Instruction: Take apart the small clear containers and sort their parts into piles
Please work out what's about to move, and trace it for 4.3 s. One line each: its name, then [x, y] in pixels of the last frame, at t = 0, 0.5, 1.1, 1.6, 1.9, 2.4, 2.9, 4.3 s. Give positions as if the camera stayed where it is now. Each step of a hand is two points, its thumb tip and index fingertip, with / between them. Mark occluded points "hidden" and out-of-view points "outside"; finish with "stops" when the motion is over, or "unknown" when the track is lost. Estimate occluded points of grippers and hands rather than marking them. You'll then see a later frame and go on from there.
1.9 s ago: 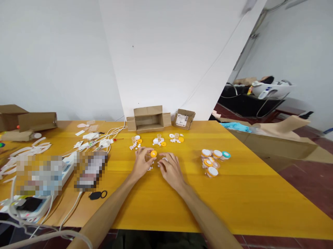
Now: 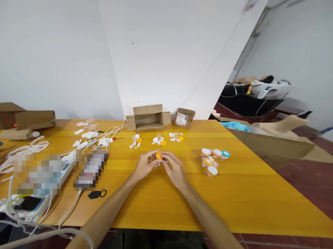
left hand: [161, 159]/[162, 152] [159, 156]/[160, 152] [158, 156]/[159, 155] [156, 154]/[157, 153] [155, 154]/[156, 152] [154, 153]/[155, 151] [155, 154]/[156, 152] [158, 159]/[162, 160]
right hand: [162, 160]/[157, 157] [162, 158]/[158, 158] [161, 158]/[158, 158] [161, 160]/[157, 161] [159, 161]/[155, 161] [155, 166]/[151, 164] [160, 160]/[155, 161] [160, 159]/[157, 158]

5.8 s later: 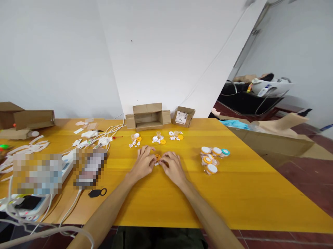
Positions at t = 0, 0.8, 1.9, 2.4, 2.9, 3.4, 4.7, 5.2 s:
small white plastic parts: [157, 164] [157, 163] hidden hidden hidden hidden [192, 139] [195, 141]
left hand: [152, 160]/[156, 164] [154, 154]/[156, 148] [144, 144]/[147, 146] [150, 147]/[152, 151] [151, 147]/[154, 152] [152, 148]/[155, 152] [154, 150]/[156, 155] [155, 151]/[156, 155]
right hand: [160, 161]/[158, 163] [164, 156]/[158, 158] [145, 162]/[146, 162] [172, 148]/[172, 149] [190, 135]/[190, 135] [189, 133]/[189, 133] [179, 143]/[192, 136] [183, 140]/[196, 134]

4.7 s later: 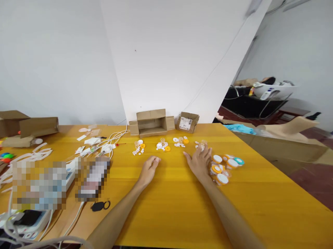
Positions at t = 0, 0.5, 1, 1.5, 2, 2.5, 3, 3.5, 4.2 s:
left hand: [159, 158]/[161, 163] [161, 159]/[162, 163] [161, 159]/[162, 163] [160, 158]/[162, 164] [160, 158]/[162, 163] [160, 159]/[162, 163] [161, 159]/[162, 164] [162, 161]/[163, 166] [164, 167]/[166, 169]
right hand: [185, 150]/[197, 143] [189, 146]/[201, 140] [191, 142]/[197, 137] [175, 134]/[183, 132] [176, 143]/[181, 136] [212, 151]/[216, 162] [221, 160]/[222, 169] unknown

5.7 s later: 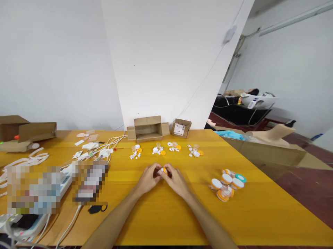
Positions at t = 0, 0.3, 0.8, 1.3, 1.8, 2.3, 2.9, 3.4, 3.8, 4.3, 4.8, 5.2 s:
left hand: [162, 175]/[163, 172] [165, 173]/[162, 171] [162, 174]/[161, 173] [162, 175]/[162, 173] [163, 174]/[160, 169] [163, 173]/[160, 169] [164, 175]/[161, 171] [163, 173]/[161, 171] [161, 170]/[158, 166] [158, 174]/[162, 169] stops

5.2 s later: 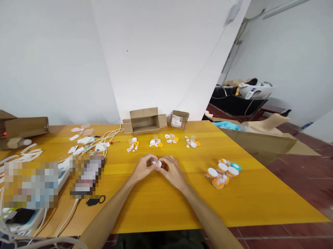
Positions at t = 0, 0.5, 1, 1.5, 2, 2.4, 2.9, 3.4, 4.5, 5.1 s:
left hand: [160, 164]/[158, 162] [159, 163]/[159, 162] [159, 162]/[160, 158] [159, 161]/[160, 161] [159, 161]/[158, 163] [157, 158]/[154, 166] [154, 154]/[152, 162] [143, 152]/[141, 158] [136, 153]/[134, 151] [136, 153]/[136, 151]

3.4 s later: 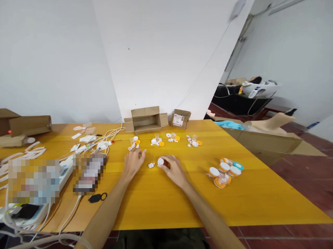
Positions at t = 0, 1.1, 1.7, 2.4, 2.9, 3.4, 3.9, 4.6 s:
orange container base with white disc: [161, 162] [161, 161] [161, 161] [160, 163] [155, 165] [150, 167] [152, 165] hidden
white plastic inner mechanism: [151, 165] [151, 165] [151, 165] [152, 164] [148, 158] [147, 155] [148, 153] [155, 161]
left hand: [144, 151]/[142, 157] [137, 151]/[136, 150] [138, 152]/[137, 150] [152, 167]/[155, 167] [149, 159]/[151, 159] [151, 155]/[151, 155] [151, 154]/[151, 153] [160, 165]/[154, 161]
right hand: [159, 164]/[157, 161] [160, 164]/[157, 159] [159, 164]/[157, 159] [158, 166]/[155, 161] [153, 168]/[152, 163] [151, 170]/[150, 165] [152, 167]/[150, 166] [158, 160]/[154, 164]

